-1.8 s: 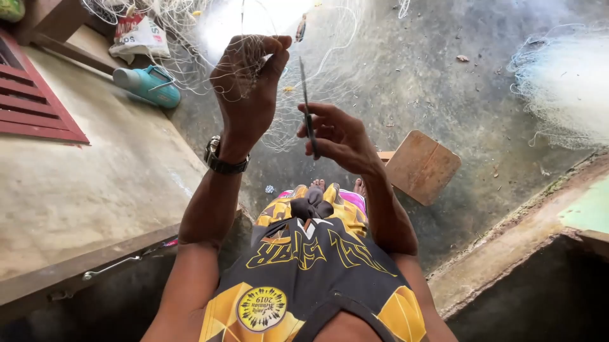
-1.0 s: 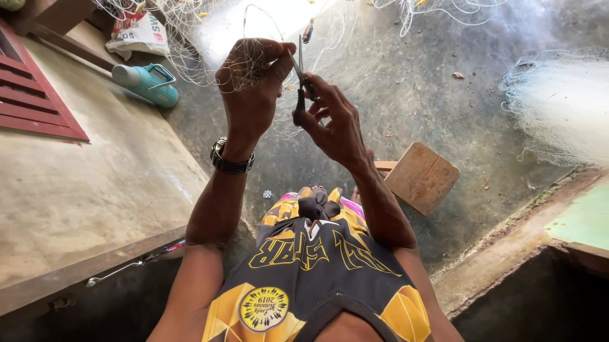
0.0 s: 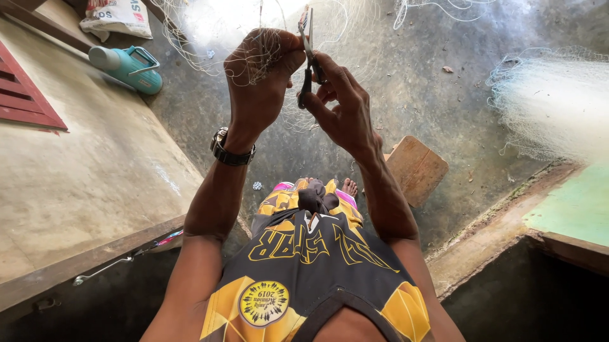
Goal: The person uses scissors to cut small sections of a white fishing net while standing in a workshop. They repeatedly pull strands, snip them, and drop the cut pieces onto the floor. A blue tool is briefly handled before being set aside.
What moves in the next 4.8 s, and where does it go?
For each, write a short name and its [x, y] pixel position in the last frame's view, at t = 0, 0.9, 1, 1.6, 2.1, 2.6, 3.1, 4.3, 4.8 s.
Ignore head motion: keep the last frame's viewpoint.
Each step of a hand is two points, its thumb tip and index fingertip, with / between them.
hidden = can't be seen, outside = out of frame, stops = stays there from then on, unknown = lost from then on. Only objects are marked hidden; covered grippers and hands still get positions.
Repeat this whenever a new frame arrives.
black-handled scissors: [309, 59] [356, 83] [389, 78] [392, 90] [383, 44] [401, 79] [546, 151] [483, 127] [469, 133]
white fishing net: [271, 57] [285, 55] [278, 54] [280, 61] [293, 63] [315, 34] [323, 62] [271, 89] [274, 83]
left hand: [303, 53]/[296, 46] [281, 39]/[269, 30] [266, 34]/[255, 28] [264, 55]/[250, 38] [262, 49]/[245, 45] [269, 44]/[259, 46] [290, 43]/[280, 45] [221, 92]/[217, 94] [211, 86]/[213, 89]
right hand: [302, 96]/[318, 55] [342, 96]/[353, 63] [366, 105]/[377, 71] [359, 124]/[387, 79] [361, 77]/[377, 30] [391, 90]/[391, 70] [505, 152]/[543, 139] [451, 139]/[478, 114] [439, 143]/[467, 120]

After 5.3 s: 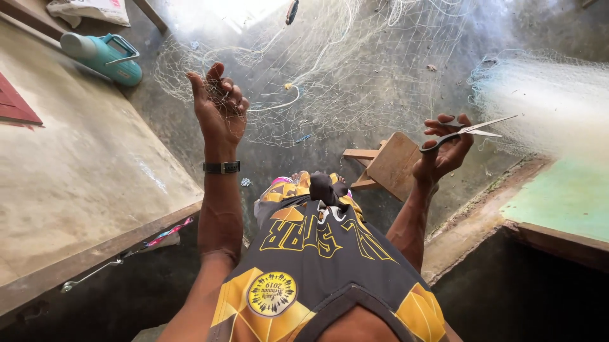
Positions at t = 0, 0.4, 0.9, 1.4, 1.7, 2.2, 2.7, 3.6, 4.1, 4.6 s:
black-handled scissors: [462, 131] [450, 129] [426, 109] [488, 105] [515, 109] [512, 107] [515, 105] [524, 110] [482, 110] [478, 102]
white fishing net: [281, 76] [280, 74] [301, 62] [346, 66] [372, 57] [390, 55] [405, 47] [405, 46] [395, 41] [405, 32]
left hand: [187, 77]/[220, 67] [188, 75]/[213, 66] [212, 61]/[231, 57] [291, 69]/[318, 67] [345, 83]/[346, 85] [321, 44]/[325, 45] [358, 33]/[377, 45] [376, 33]/[380, 38] [371, 49]/[353, 38] [385, 24]/[370, 33]
right hand: [429, 143]/[464, 118] [417, 141]/[452, 114] [401, 119]/[430, 98] [465, 117]/[484, 97] [491, 121]/[509, 101] [489, 120]/[508, 97] [490, 118]/[510, 97] [498, 124]/[520, 99] [462, 123]/[485, 96] [457, 115]/[482, 90]

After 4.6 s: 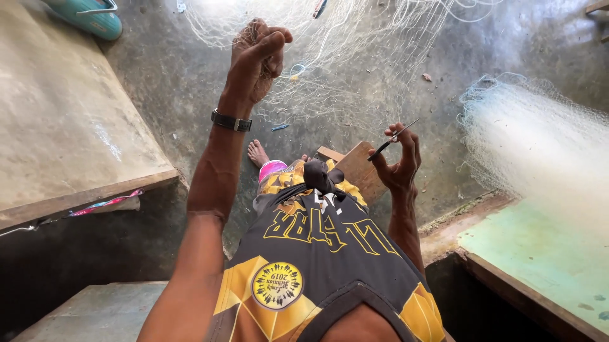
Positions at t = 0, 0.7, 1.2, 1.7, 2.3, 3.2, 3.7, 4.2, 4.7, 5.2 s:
black-handled scissors: [392, 139] [390, 154] [406, 147] [442, 125] [397, 123] [378, 104] [379, 102] [377, 104] [400, 103] [395, 98]
white fishing net: [309, 52] [349, 68] [337, 64] [315, 51] [344, 64] [307, 61] [308, 64] [305, 65] [323, 52] [333, 54]
left hand: [284, 40]/[271, 46] [322, 44]/[332, 45] [328, 67]/[332, 68] [306, 49]/[312, 43] [377, 90]/[388, 92] [355, 89]/[363, 88] [352, 90]/[361, 85] [352, 90]/[362, 85] [364, 78]/[378, 75] [368, 80]/[381, 77]
right hand: [372, 148]/[396, 127] [370, 161]/[397, 143] [384, 154]/[411, 134] [412, 136]/[443, 112] [377, 140]/[407, 110] [378, 125]/[386, 96] [383, 118]/[388, 93] [384, 120]/[386, 98] [395, 115]/[418, 96] [394, 109]/[409, 90]

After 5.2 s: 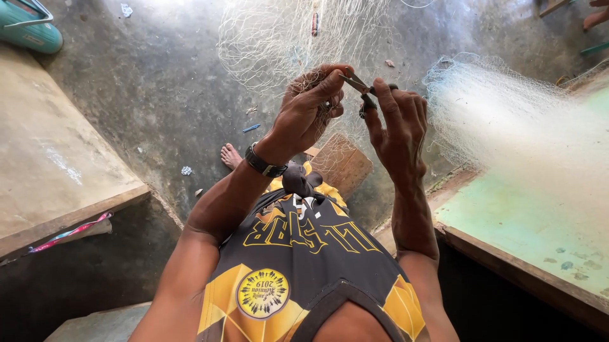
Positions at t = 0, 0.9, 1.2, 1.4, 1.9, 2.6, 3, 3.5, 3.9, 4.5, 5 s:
black-handled scissors: [366, 91] [438, 88] [335, 90] [323, 119] [340, 125] [387, 94] [376, 98] [409, 109] [350, 79] [340, 145] [380, 149]
white fishing net: [300, 52] [278, 57] [266, 44] [240, 54] [271, 35] [261, 62] [222, 64] [261, 62] [244, 62] [280, 43] [320, 47]
left hand: [338, 76]/[350, 72] [299, 75]/[309, 72] [255, 66]/[262, 67] [226, 48]/[230, 45] [227, 8]/[244, 24] [257, 57]/[239, 58] [245, 58]/[230, 56] [280, 92]/[259, 93] [240, 103]/[236, 99] [249, 34]/[260, 44] [288, 20]/[284, 39]
right hand: [366, 101]/[379, 82] [405, 114]/[428, 70] [323, 125]/[321, 73] [309, 149]/[314, 103] [321, 150]/[336, 109] [365, 125]/[376, 80] [356, 127]/[364, 88] [378, 132]/[407, 93] [344, 115]/[329, 60] [322, 167]/[338, 131] [358, 163]/[379, 136]

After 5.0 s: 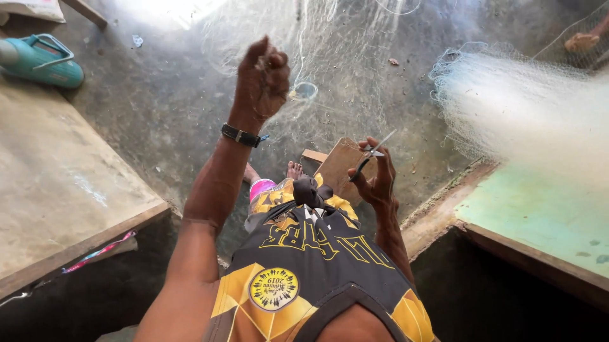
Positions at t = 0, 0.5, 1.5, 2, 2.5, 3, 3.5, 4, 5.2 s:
black-handled scissors: [371, 154] [370, 162] [336, 165] [353, 168] [372, 141] [385, 128] [407, 133] [382, 133] [269, 109]
white fishing net: [300, 62] [304, 67] [282, 72] [309, 67] [290, 88] [307, 75] [315, 80] [234, 39] [166, 38]
left hand: [267, 41]/[265, 58] [270, 56]/[284, 60] [266, 55]/[241, 66] [270, 36]/[267, 39] [270, 68]/[239, 71] [280, 59]/[246, 46] [310, 82]/[292, 84] [293, 69]/[278, 73] [235, 75]/[213, 76]
right hand: [351, 169]/[369, 141] [349, 179]/[369, 151] [321, 180]/[335, 151] [333, 184]/[353, 155] [352, 157]/[370, 129] [360, 145]/[384, 117] [382, 149]/[403, 123] [356, 142]/[393, 120] [260, 123]/[273, 101]

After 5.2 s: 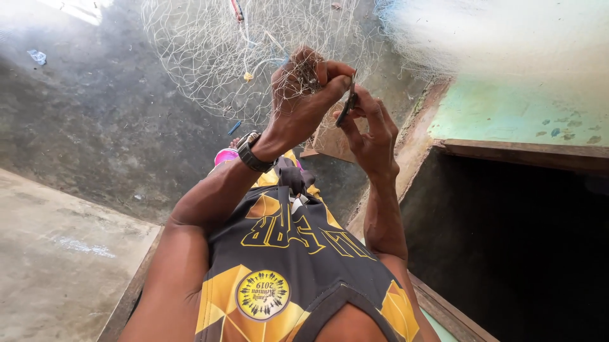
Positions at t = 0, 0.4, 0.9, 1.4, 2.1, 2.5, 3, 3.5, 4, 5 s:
black-handled scissors: [349, 99] [352, 111] [332, 136] [325, 131] [318, 128] [345, 131] [301, 85] [354, 130] [370, 134] [333, 119]
white fishing net: [257, 57] [246, 58] [234, 59] [230, 56] [231, 57] [240, 51] [214, 47] [273, 48] [305, 57] [259, 57]
left hand: [345, 77]/[324, 84] [325, 73]/[309, 79] [309, 89]/[289, 79] [305, 87]/[283, 79] [307, 86]/[283, 76] [292, 77]/[272, 68] [228, 75]/[203, 64] [279, 51]/[256, 45] [307, 34]/[292, 23] [269, 58]/[270, 31]
right hand: [336, 114]/[357, 90] [338, 126]/[351, 103] [340, 179]/[320, 140] [336, 169]/[313, 136] [318, 156]/[309, 128] [341, 168]/[326, 127] [294, 120]/[281, 74] [329, 155]/[349, 117] [345, 157]/[365, 120] [315, 144]/[327, 102]

